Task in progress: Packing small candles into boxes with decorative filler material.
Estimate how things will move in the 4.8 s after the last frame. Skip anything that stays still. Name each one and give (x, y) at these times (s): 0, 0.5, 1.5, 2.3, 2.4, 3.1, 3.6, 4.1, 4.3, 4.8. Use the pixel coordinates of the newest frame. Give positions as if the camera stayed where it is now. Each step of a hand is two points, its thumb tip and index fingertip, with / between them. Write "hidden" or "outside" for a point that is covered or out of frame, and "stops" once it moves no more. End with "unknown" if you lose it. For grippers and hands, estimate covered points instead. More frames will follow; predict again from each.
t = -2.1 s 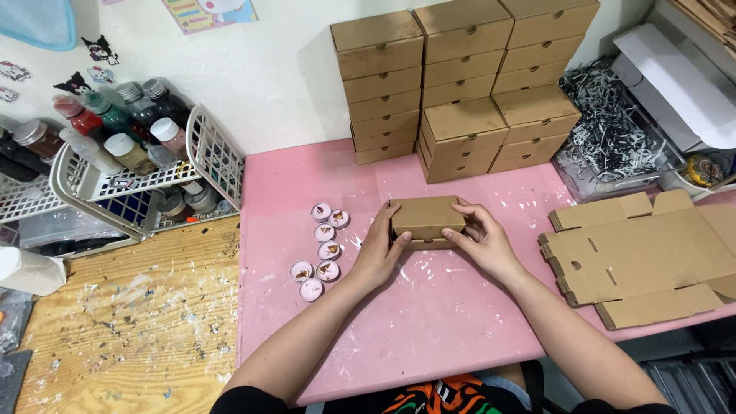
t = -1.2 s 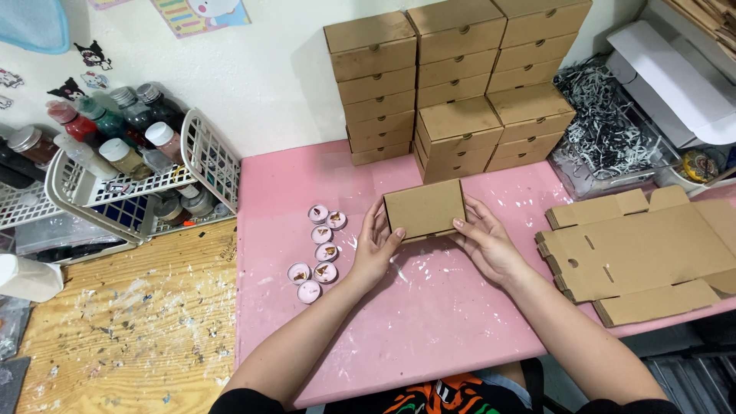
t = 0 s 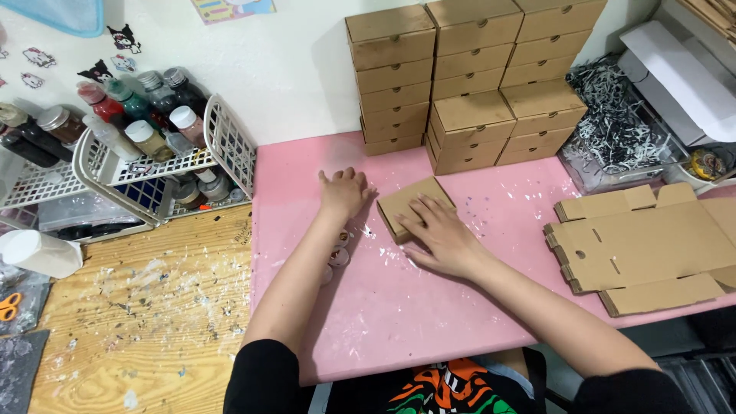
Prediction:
small brown cardboard box: (415, 208) (399, 158) stops
foldable brown cardboard box: (646, 247) (646, 247) (646, 247) (668, 245) (674, 246) (656, 203) (492, 156) (451, 158) (458, 175) (479, 192)
left hand: (372, 189)/(360, 181) (377, 175)/(369, 165) (393, 139)/(353, 126) (383, 145)/(348, 137) (383, 144)/(353, 133) (552, 229)/(556, 216) (453, 240)/(443, 143) (406, 184)/(391, 159) (398, 187)/(406, 178) (449, 264)/(430, 158)
right hand: (407, 252)/(401, 215) (382, 204)/(381, 162) (480, 193)/(486, 174) (553, 237)/(572, 237) (557, 233)/(570, 236) (633, 188)/(623, 187) (472, 248)/(467, 233) (568, 202)/(567, 143) (522, 214)/(532, 149) (511, 219)/(525, 153)

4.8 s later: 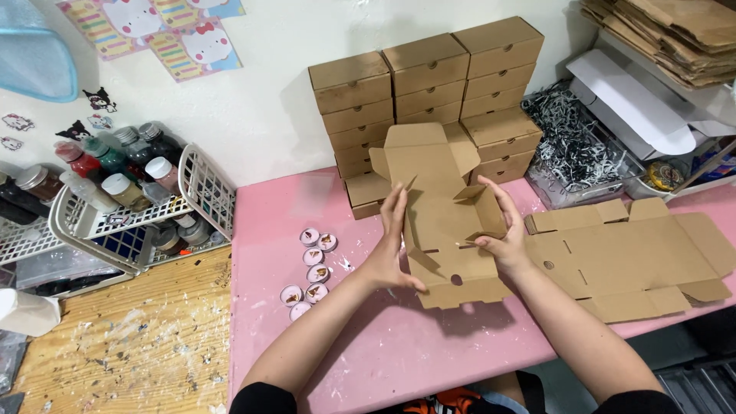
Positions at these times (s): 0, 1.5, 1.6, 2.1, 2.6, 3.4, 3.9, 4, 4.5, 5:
foldable brown cardboard box: (443, 219) (432, 207) (436, 213) (453, 241) (447, 241) (448, 238) (453, 233) (455, 233) (454, 227) (454, 227)
left hand: (425, 289)/(398, 190) (409, 237)/(407, 217) (411, 239)/(409, 219) (432, 247)/(422, 219) (427, 236)/(413, 217) (428, 236)/(415, 208) (437, 242)/(427, 219) (446, 243)/(441, 224) (574, 175)/(584, 135) (571, 138)/(578, 127)
right hand: (476, 242)/(486, 178) (447, 235)/(444, 217) (466, 214)/(454, 204) (469, 223)/(467, 205) (463, 207)/(459, 198) (462, 209)/(467, 194) (569, 159)/(586, 144) (590, 149)/(612, 130) (594, 158)/(588, 145) (590, 168)/(595, 154)

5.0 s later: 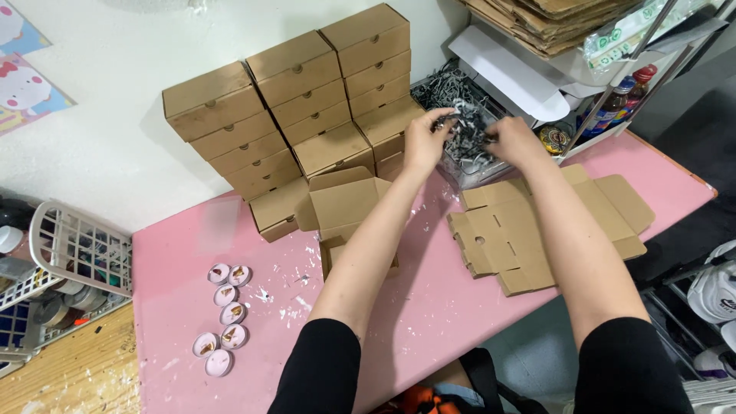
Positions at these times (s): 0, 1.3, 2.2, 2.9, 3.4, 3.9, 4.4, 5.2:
foldable brown cardboard box: (345, 230) (345, 230) (353, 255) (358, 253) (354, 254) (357, 256) (347, 259) (370, 256)
bunch of black and white shredded paper: (466, 133) (356, 242) (358, 265) (365, 260) (358, 259) (361, 261) (355, 269) (344, 268)
left hand: (453, 123)/(458, 111) (344, 243)/(352, 230) (343, 266)/(343, 243) (348, 274)/(341, 271) (320, 249)/(322, 238) (324, 254)/(330, 246) (333, 272)/(332, 247) (237, 256)/(229, 253)
right hand: (481, 148)/(483, 133) (372, 255)/(360, 246) (385, 253)/(374, 250) (392, 247)/(366, 248) (394, 255)/(381, 256) (391, 241)/(382, 223) (365, 290)/(355, 259) (347, 300)/(352, 269)

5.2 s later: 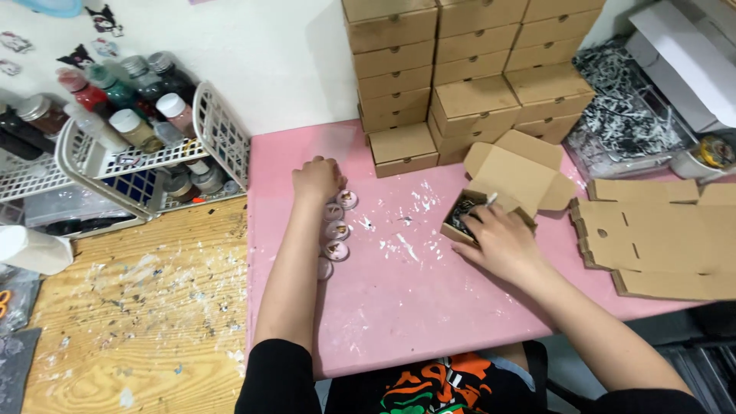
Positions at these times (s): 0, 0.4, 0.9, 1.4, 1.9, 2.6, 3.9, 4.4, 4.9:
small clear plastic bag: hidden hidden (345, 146) (348, 152) (395, 153) (427, 196) (385, 151) (387, 164) (411, 191)
pink tealight candle: (336, 251) (336, 251) (336, 251) (336, 251) (336, 251) (336, 251) (336, 251) (379, 236) (405, 169)
left hand: (342, 179)/(334, 175) (340, 168)/(337, 168) (345, 169)/(346, 170) (364, 174)/(359, 174) (375, 155)/(371, 155) (431, 211)/(432, 195) (374, 156)/(365, 145) (381, 166)/(372, 159) (401, 201)/(400, 193)
right hand: (456, 246)/(466, 219) (459, 247)/(456, 222) (492, 208)/(471, 197) (471, 190)/(455, 186) (434, 194)/(435, 164) (437, 209)/(439, 198) (358, 277)/(337, 241) (382, 257)/(367, 230) (428, 172)/(400, 147)

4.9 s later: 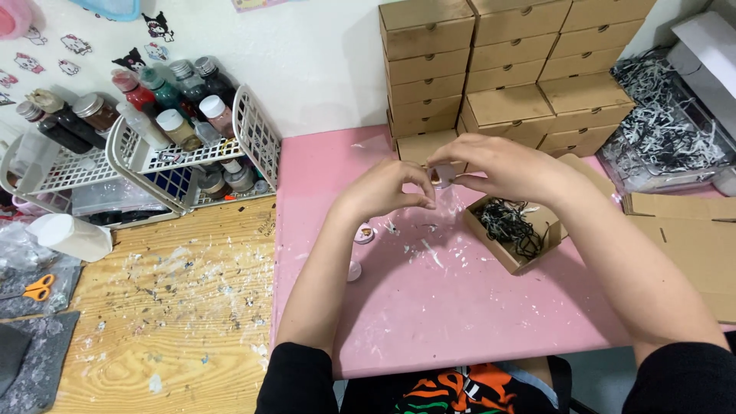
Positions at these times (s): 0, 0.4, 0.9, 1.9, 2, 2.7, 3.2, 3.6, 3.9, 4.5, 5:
foldable brown cardboard box: (520, 227) (520, 227) (520, 227) (526, 228) (526, 228) (541, 234) (544, 247) (544, 244) (540, 230) (527, 212) (526, 209)
bunch of black and white shredded paper: (509, 225) (509, 225) (509, 225) (509, 225) (509, 225) (538, 235) (543, 245) (543, 252) (536, 236) (527, 209) (525, 209)
small clear plastic bag: (439, 200) (440, 212) (450, 199) (506, 225) (507, 227) (528, 240) (529, 248) (533, 251) (531, 237) (518, 215) (516, 214)
pink tealight candle: (435, 178) (439, 208) (448, 203) (515, 240) (514, 241) (532, 250) (534, 263) (544, 262) (541, 245) (526, 223) (523, 220)
left hand: (429, 210)/(429, 202) (431, 206)/(431, 201) (450, 178)/(443, 172) (492, 233)/(470, 194) (495, 251)/(473, 192) (514, 270)/(503, 235) (518, 283)/(515, 192) (514, 287)/(520, 210) (514, 270)/(502, 193) (505, 239)/(483, 180) (504, 240)/(476, 182)
right hand: (458, 182)/(431, 156) (467, 194)/(437, 173) (465, 203)/(450, 186) (520, 223)/(518, 200) (517, 231)/(518, 206) (573, 240)/(571, 253) (569, 252)/(570, 250) (582, 252)/(599, 249) (594, 213)/(572, 214) (555, 223)/(566, 205) (521, 245)/(575, 192)

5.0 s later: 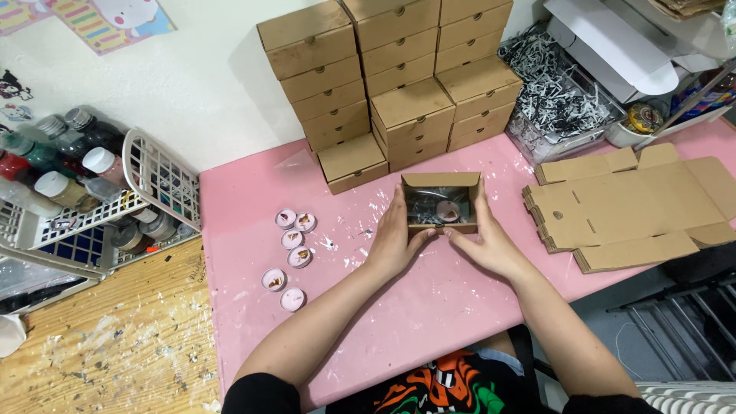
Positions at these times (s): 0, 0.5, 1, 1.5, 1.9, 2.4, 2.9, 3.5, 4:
foldable brown cardboard box: (442, 202) (439, 207) (439, 205) (442, 193) (435, 193) (338, 159) (343, 153) (338, 150) (338, 150)
left hand: (434, 233)/(396, 184) (437, 235)/(396, 185) (421, 218)/(407, 188) (414, 210)/(394, 176) (434, 229)/(390, 168) (341, 193)/(293, 150) (340, 175)/(308, 156) (389, 174)/(371, 138) (397, 170)/(375, 134)
right hand: (449, 235)/(483, 175) (459, 218)/(466, 190) (461, 220)/(462, 198) (472, 208)/(479, 183) (469, 206)/(473, 184) (487, 116)/(504, 85) (470, 120)/(509, 79) (470, 124)/(511, 83) (468, 127)/(508, 86)

